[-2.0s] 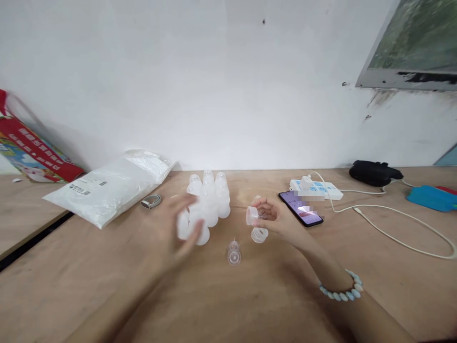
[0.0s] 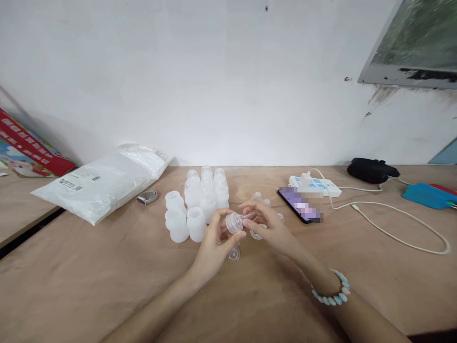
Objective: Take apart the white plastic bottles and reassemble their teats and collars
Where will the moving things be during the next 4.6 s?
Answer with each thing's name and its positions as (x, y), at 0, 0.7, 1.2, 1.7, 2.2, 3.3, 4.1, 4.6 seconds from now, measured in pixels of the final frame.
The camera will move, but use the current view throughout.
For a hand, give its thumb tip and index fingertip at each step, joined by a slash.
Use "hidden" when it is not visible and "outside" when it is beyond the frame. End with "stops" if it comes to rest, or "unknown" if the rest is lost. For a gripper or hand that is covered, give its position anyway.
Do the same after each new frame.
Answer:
translucent screw collar: (233, 223) (235, 227) (234, 224) (237, 230) (237, 230) (239, 222) (249, 220) (271, 199)
clear silicone teat: (241, 221) (240, 226) (240, 223) (243, 229) (243, 229) (236, 222) (238, 230) (248, 241)
left hand: (245, 231)/(236, 215) (247, 237)/(240, 218) (246, 233)/(239, 217) (250, 238)/(252, 231) (250, 238)/(250, 230) (242, 223)/(248, 215) (240, 226)/(238, 229) (238, 236)/(242, 244)
right hand: (243, 221)/(241, 212) (243, 225)/(245, 233) (241, 224)/(242, 221) (245, 226)/(248, 231) (242, 227)/(250, 233) (244, 220)/(248, 222) (252, 224)/(246, 211) (267, 199)/(268, 191)

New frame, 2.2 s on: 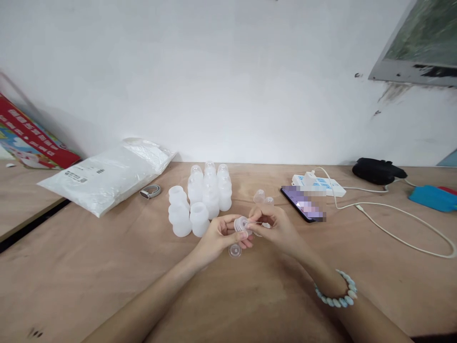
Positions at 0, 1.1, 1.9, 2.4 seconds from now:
translucent screw collar: (241, 226) (244, 217) (255, 216) (275, 196)
clear silicone teat: (247, 225) (240, 218) (241, 226) (251, 237)
left hand: (254, 235)/(253, 227) (245, 219)/(251, 211) (243, 223)/(241, 225) (241, 233)/(244, 240)
right hand: (245, 223)/(253, 229) (247, 216)/(251, 219) (256, 221)/(249, 207) (270, 196)/(272, 189)

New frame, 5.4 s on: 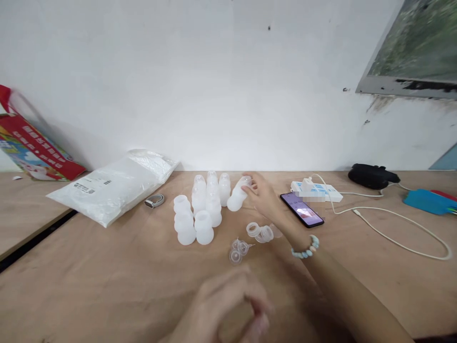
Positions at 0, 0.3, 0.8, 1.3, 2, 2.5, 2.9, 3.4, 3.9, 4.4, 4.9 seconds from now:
white plastic bottle: (237, 197) (245, 222) (261, 250) (226, 277) (242, 262) (241, 265) (242, 251) (236, 265) (241, 219) (229, 218) (231, 218)
translucent screw collar: (243, 185) (260, 211) (273, 232) (234, 246) (249, 246) (257, 240) (252, 241) (262, 243) (270, 206) (268, 206) (266, 209)
clear silicone teat: hidden hidden hidden (238, 231) (254, 238) (264, 233) (260, 234) (271, 236) (276, 206) (273, 208) (271, 210)
clear dome cap: (246, 181) (266, 207) (282, 223) (283, 215) (290, 217) stops
right hand: (244, 187)/(240, 177) (252, 212)/(258, 203) (279, 203)/(286, 215) (278, 208)/(277, 201) (243, 235)/(252, 237) (249, 250)/(247, 238) (249, 240)/(247, 233) (267, 258)/(256, 239) (272, 207)/(266, 197) (270, 208)/(264, 199) (268, 210)/(261, 200)

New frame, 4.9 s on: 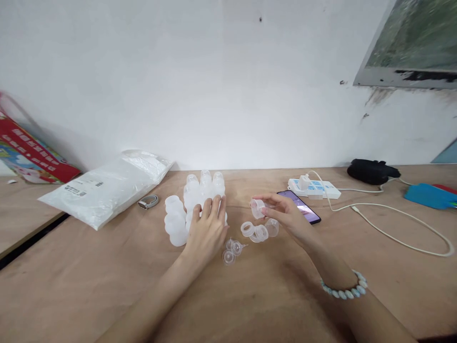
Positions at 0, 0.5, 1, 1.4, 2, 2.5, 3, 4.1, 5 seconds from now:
translucent screw collar: (258, 209) (240, 225) (241, 227) (239, 227) (240, 228) (240, 231) (236, 227) (241, 223) (253, 223)
clear silicone teat: (264, 210) (246, 223) (246, 225) (245, 224) (245, 227) (245, 228) (241, 227) (234, 229) hidden
left hand: (223, 220)/(226, 199) (247, 235)/(242, 216) (246, 238)/(244, 217) (247, 236)/(242, 217) (247, 235)/(242, 218) (245, 232)/(243, 220) (242, 227)/(241, 220) (242, 224)/(234, 221) (241, 236)/(249, 244)
right hand: (260, 209)/(253, 199) (242, 224)/(248, 222) (241, 223)/(245, 227) (243, 224)/(249, 225) (244, 226)/(249, 231) (243, 230)/(252, 235) (243, 229)/(245, 232) (243, 231)/(247, 227) (264, 217)/(250, 215)

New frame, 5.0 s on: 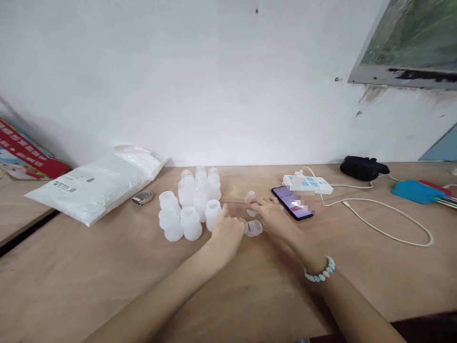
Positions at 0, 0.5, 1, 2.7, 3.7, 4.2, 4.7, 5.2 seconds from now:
white plastic bottle: (201, 205) (201, 205) (201, 205) (223, 260) (219, 263) (223, 278) (214, 213) (199, 187)
translucent screw collar: hidden hidden hidden (229, 231) (235, 229) (252, 244) (268, 202) (262, 205)
clear silicone teat: hidden hidden hidden (233, 218) (242, 216) (259, 237) (265, 208) (264, 210)
clear dome cap: (200, 186) (200, 186) (200, 186) hidden hidden (270, 207) stops
left hand: (236, 231)/(243, 238) (227, 236)/(234, 246) (235, 239)/(237, 244) (233, 260)/(232, 229) (235, 268)/(242, 252) (237, 289)/(248, 272) (216, 211)/(221, 197) (205, 188)/(202, 175)
right hand: (259, 213)/(245, 211) (256, 212)/(243, 211) (196, 194)/(209, 193) unknown

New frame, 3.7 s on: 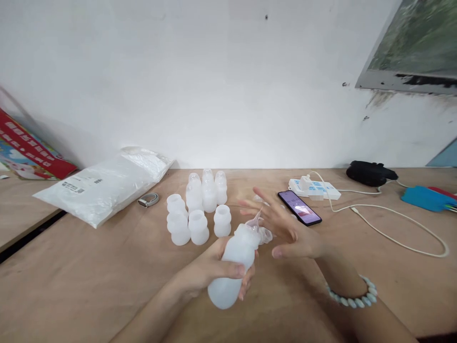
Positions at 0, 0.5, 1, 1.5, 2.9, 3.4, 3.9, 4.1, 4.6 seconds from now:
white plastic bottle: (232, 271) (236, 287) (225, 218) (208, 190) (212, 209) stops
translucent screw collar: (248, 235) (266, 252) (281, 208) (274, 211) (251, 230) (243, 234) (245, 237) stops
clear silicone teat: (255, 222) (273, 245) (278, 214) (276, 215) (258, 229) (250, 233) (250, 235) stops
left hand: (251, 277)/(255, 259) (254, 299)/(262, 281) (230, 217)/(233, 201) (215, 191)/(211, 179) (258, 242)/(258, 221) (251, 243)/(249, 225) (253, 245)/(252, 225) stops
right hand: (271, 257)/(251, 198) (278, 270)/(262, 252) (284, 216)/(277, 199) (277, 217)/(269, 201) (252, 239)/(259, 221) (247, 231)/(249, 232) (246, 235)/(252, 237) stops

